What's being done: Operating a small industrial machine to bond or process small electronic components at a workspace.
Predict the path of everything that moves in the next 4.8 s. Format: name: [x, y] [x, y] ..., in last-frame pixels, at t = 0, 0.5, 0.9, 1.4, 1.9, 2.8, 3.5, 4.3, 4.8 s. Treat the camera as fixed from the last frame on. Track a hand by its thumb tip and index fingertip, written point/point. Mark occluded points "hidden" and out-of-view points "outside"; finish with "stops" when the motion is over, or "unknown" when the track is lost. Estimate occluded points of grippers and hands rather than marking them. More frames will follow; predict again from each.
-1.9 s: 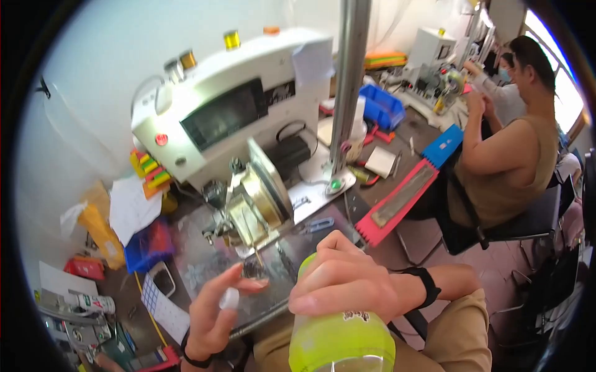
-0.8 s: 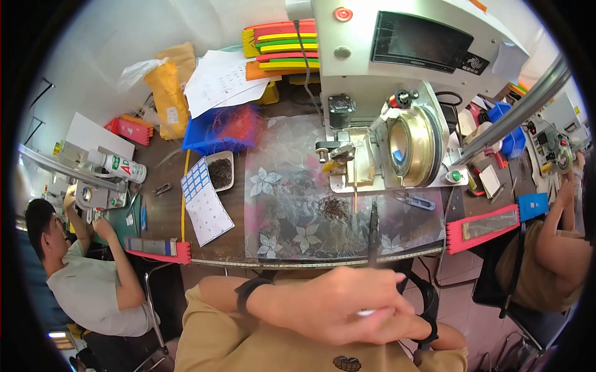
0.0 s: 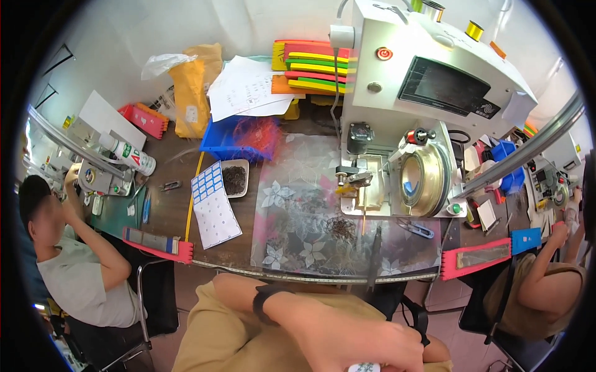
green drink bottle: hidden hidden [376, 340] hidden hidden hidden [353, 330] [290, 105] [291, 103]
white bottle cap: [365, 368] [371, 351] [374, 339] outside [353, 354] [361, 357] [345, 329] [276, 68] [281, 71]
left hand: outside outside [400, 356]/[428, 338] outside [373, 357]/[404, 358] [382, 366]/[414, 360] [348, 345]/[377, 307] [309, 92]/[297, 74] [310, 89]/[290, 57]
right hand: [351, 316]/[348, 292] [354, 324]/[353, 300] [350, 322]/[352, 297] outside/[318, 358] [341, 356]/[334, 319] [336, 344]/[334, 313] [329, 336]/[325, 297] [350, 308]/[347, 275] [349, 306]/[343, 283]

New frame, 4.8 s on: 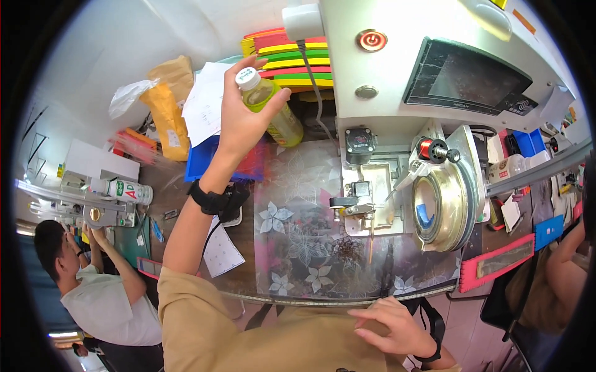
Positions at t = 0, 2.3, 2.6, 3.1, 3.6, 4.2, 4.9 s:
tan elastic strip: [371, 247] [371, 247] [371, 247] hidden hidden hidden [384, 236]
left hand: [288, 94]/[256, 59] [369, 301]/[374, 300] [360, 295]/[365, 292] [369, 199]/[380, 186] [372, 192]/[378, 193] [360, 265]/[367, 262] [359, 269]/[369, 267]
right hand: [358, 334]/[351, 313] [390, 242]/[386, 250] [386, 235]/[384, 246] [384, 202]/[375, 205] [385, 195]/[381, 191] [390, 250]/[387, 222] [380, 269]/[378, 251]

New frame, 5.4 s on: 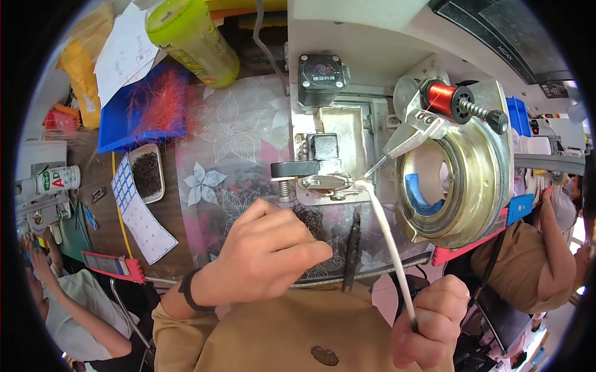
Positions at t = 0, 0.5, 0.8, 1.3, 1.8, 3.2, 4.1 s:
tan elastic strip: [391, 246] [380, 243] [332, 210] [327, 231] stops
left hand: [304, 256]/[324, 253] [303, 258]/[325, 256] [304, 261]/[326, 262] [304, 255]/[318, 255] [276, 241]/[287, 241] [281, 197]/[272, 142] [269, 180]/[266, 141]
right hand: [392, 331]/[396, 336] [379, 318]/[384, 313] [332, 249]/[337, 236] [393, 254]/[396, 253] [391, 237]/[394, 236] [389, 227]/[392, 228] [387, 233]/[391, 233]

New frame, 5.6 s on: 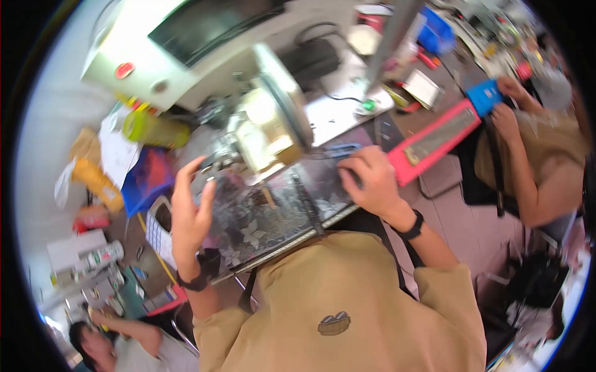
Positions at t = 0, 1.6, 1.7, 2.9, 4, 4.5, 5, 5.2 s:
blue thread snips: [339, 151] [279, 193] [275, 191] [260, 172] [350, 173] [351, 165] stops
left hand: [210, 184]/[202, 160] [229, 176]/[233, 171] [229, 176]/[232, 171] [222, 178]/[226, 175] [169, 186]/[160, 164] [255, 171]/[239, 142] [246, 161]/[233, 144] [246, 164]/[233, 145]
right hand: [345, 172]/[346, 164] [283, 189]/[283, 211] [280, 183]/[279, 208] [266, 159]/[269, 191] [340, 174]/[337, 162] [305, 194]/[302, 186] [255, 148]/[254, 144] [254, 146]/[258, 142]

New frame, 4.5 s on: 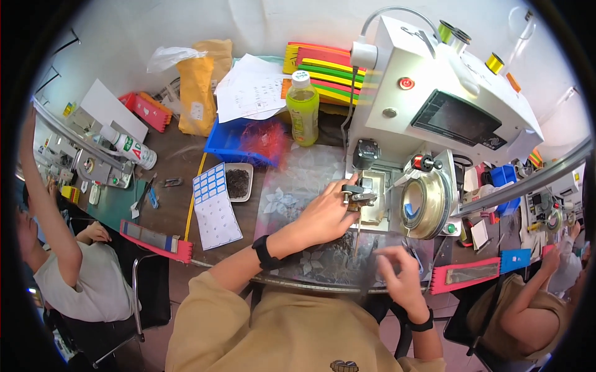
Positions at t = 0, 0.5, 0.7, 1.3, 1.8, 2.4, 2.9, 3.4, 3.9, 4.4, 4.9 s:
left hand: [354, 216]/[360, 187] [351, 203]/[354, 184] [350, 205]/[354, 184] [350, 210]/[357, 185] [339, 202]/[352, 182] [356, 237]/[361, 223] [363, 232]/[364, 227] [366, 228]/[375, 224] [367, 229]/[372, 225] [372, 233]/[373, 227] [376, 233]/[375, 225]
right hand: [382, 259]/[381, 252] [384, 204]/[382, 200] [381, 202]/[384, 201] [386, 198]/[389, 200] [385, 201]/[388, 201] [374, 231]/[379, 229] [372, 231]/[377, 228] [378, 254]/[383, 252] [526, 225]/[535, 218] [515, 200]/[521, 194] [535, 211]/[540, 211]

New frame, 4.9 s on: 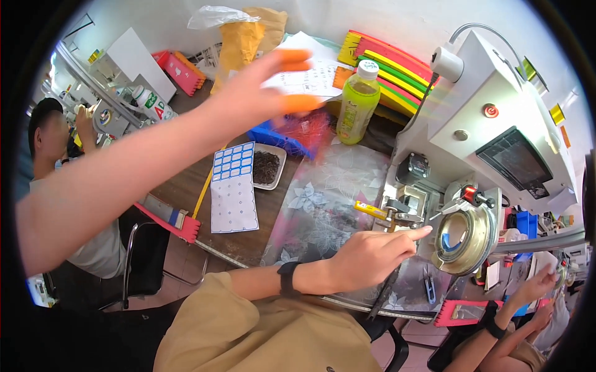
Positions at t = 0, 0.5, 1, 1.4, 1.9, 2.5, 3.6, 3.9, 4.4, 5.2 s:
translucent needle-tip glue bottle: hidden [546, 279] [543, 296] [543, 303] [509, 310] [482, 272] [479, 277] [461, 278] [401, 278] [369, 268]
left hand: [405, 256]/[408, 249] [401, 254]/[404, 248] [398, 253]/[402, 247] [401, 257]/[404, 251] [398, 248]/[405, 244] [401, 249]/[406, 247] [403, 257]/[409, 252] [398, 255]/[402, 249] [404, 250]/[405, 247] [406, 228]/[402, 230]
right hand: [547, 263]/[551, 265] [549, 286]/[553, 284] [538, 310]/[545, 306] [544, 311]/[549, 299] [521, 320]/[501, 286] [497, 285]/[485, 251] [476, 288]/[497, 258] [443, 289]/[467, 257] [397, 280]/[403, 273] [387, 262]/[368, 259]

